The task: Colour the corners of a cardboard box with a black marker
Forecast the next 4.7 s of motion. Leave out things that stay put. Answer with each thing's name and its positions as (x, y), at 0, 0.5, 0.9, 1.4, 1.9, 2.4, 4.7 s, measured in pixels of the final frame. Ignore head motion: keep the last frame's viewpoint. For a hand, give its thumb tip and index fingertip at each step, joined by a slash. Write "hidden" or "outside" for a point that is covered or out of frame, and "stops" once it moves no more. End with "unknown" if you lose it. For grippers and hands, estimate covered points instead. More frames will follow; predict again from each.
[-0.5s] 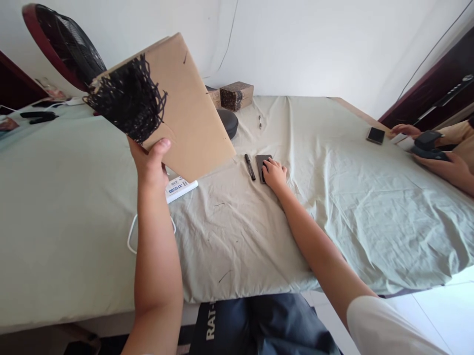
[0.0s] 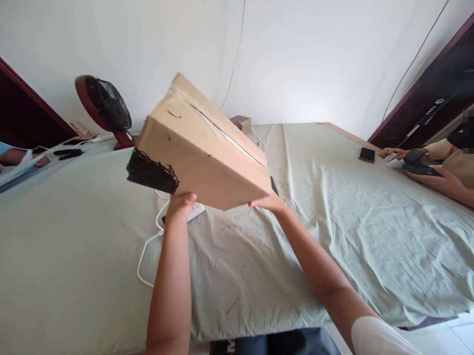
cardboard box with blackened corner: (200, 150) (220, 163) (224, 162) (219, 163) (236, 167) (233, 156) (239, 162)
right hand: (249, 202)/(245, 161) (264, 197)/(286, 133) (261, 185)/(278, 131) (281, 173)/(273, 156) (270, 185)/(285, 135) (270, 187)/(287, 132) (296, 166)/(274, 152)

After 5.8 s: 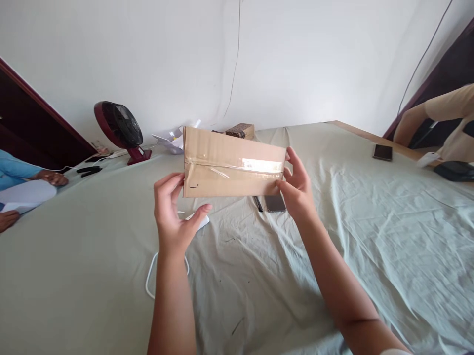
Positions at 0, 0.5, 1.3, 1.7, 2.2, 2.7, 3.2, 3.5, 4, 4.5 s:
cardboard box with blackened corner: (231, 166) (211, 185) (215, 170) (213, 163) (217, 212) (219, 195) (242, 200) (229, 195) (227, 205) (224, 203)
left hand: (211, 201)/(185, 175) (196, 198)/(164, 180) (188, 205)/(173, 184) (228, 206)/(169, 183) (170, 213)/(178, 169) (206, 217)/(189, 168) (214, 209)/(212, 174) (205, 205)/(203, 177) (215, 209)/(204, 179) (211, 206)/(201, 182)
right hand: (275, 180)/(286, 146) (266, 181)/(269, 189) (249, 195)/(262, 162) (242, 207)/(271, 156) (268, 221)/(232, 198) unknown

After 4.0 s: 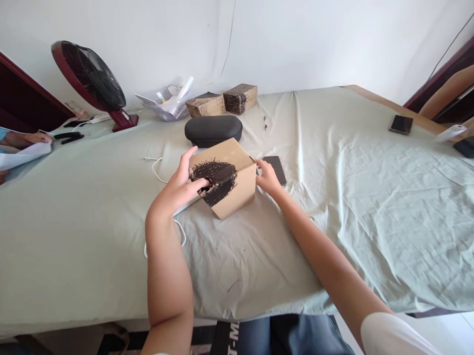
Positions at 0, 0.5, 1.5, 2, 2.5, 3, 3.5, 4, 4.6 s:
cardboard box with blackened corner: (224, 177) (221, 176) (225, 175) (222, 189) (228, 190) (224, 189) (226, 192) (220, 195) (216, 189)
black marker: hidden (256, 177) (268, 163) (267, 159) (281, 179) (261, 203) (270, 198) (290, 193) (244, 227)
left hand: (210, 181)/(197, 148) (206, 178)/(194, 151) (217, 203)/(199, 151) (229, 180)/(210, 149) (217, 165)/(216, 156) (216, 163)/(213, 155) (218, 164)/(215, 158) (228, 174)/(205, 160) (214, 169)/(200, 160)
right hand: (249, 171)/(250, 162) (252, 161)/(245, 166) (270, 155)/(263, 151) (251, 153)/(259, 150) (261, 168)/(254, 160) (238, 190)/(236, 193) (243, 187)/(248, 186) (257, 178)/(261, 183) (222, 200)/(228, 210)

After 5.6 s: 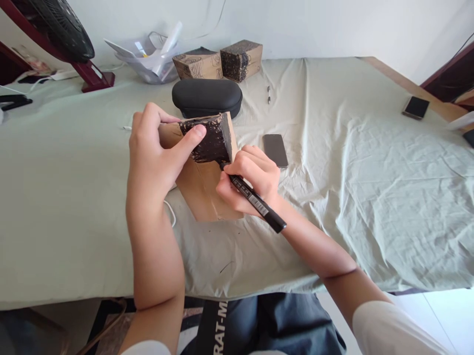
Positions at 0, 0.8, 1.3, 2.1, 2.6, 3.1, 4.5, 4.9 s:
cardboard box with blackened corner: (204, 166) (219, 172) (227, 173) (231, 163) (230, 163) (229, 161) (219, 158) (213, 157)
black marker: (255, 200) (275, 193) (302, 175) (306, 137) (318, 132) (320, 131) (272, 169) (262, 179)
left hand: (200, 136)/(179, 129) (202, 137)/(208, 140) (209, 154)/(216, 156) (238, 208)/(215, 156) (221, 197)/(219, 147) (222, 188)/(222, 141) (203, 160)/(195, 122) (197, 152)/(187, 119)
right hand: (228, 171)/(230, 181) (237, 161)/(248, 178) (244, 153)/(256, 168) (262, 138)/(275, 149) (267, 137)/(288, 148) (273, 134)/(291, 143) (249, 156)/(257, 162) (235, 167)/(244, 172)

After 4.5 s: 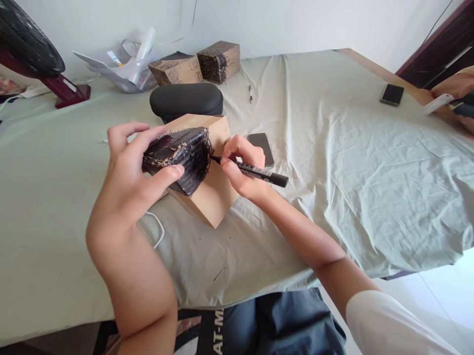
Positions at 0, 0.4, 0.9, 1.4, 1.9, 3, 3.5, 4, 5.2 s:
cardboard box with blackened corner: (196, 166) (191, 164) (194, 160) (182, 157) (176, 170) (176, 163) (193, 164) (197, 154) (201, 150)
smartphone: (261, 149) (261, 149) (261, 149) (261, 149) (261, 149) (261, 149) (259, 147) (258, 148) (245, 126)
black marker: (252, 171) (243, 182) (271, 155) (233, 169) (238, 166) (253, 161) (224, 185) stops
black marker cap: hidden hidden hidden hidden (205, 145) (223, 125) hidden hidden hidden
left hand: (177, 170)/(167, 131) (171, 162)/(160, 129) (175, 167)/(161, 126) (161, 168)/(164, 133) (185, 171)/(178, 132) (157, 145)/(151, 108) (185, 186)/(149, 127) (188, 174)/(143, 117) (187, 151)/(174, 124)
right hand: (224, 161)/(232, 166) (211, 174)/(220, 177) (234, 134)/(236, 134) (230, 172)/(225, 163) (219, 157)/(215, 149) (235, 144)/(226, 137) (251, 156)/(255, 138) (250, 156)/(270, 140) (271, 102)/(232, 111)

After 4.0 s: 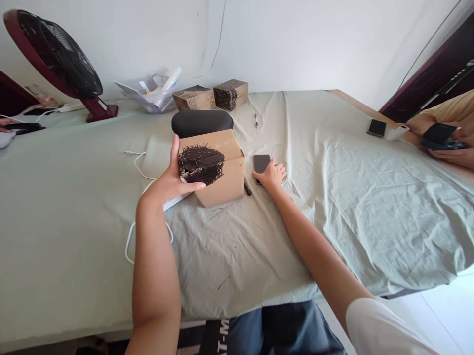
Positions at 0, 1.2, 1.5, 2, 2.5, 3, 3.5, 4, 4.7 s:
cardboard box with blackened corner: (213, 168) (215, 164) (209, 170) (202, 159) (195, 148) (197, 136) (232, 125) (232, 133) (250, 127)
smartphone: (262, 166) (257, 147) (230, 166) (205, 182) (250, 153) (267, 174) (269, 182) stops
left hand: (204, 183)/(174, 136) (205, 164)/(194, 142) (216, 166)/(209, 148) unknown
right hand: (255, 173)/(273, 160) (278, 132)/(246, 136) (248, 144)/(214, 156) (218, 166)/(186, 180) (257, 142)/(251, 149) (267, 167)/(270, 165) (252, 169)/(254, 139) (255, 170)/(264, 132) (255, 165)/(267, 119)

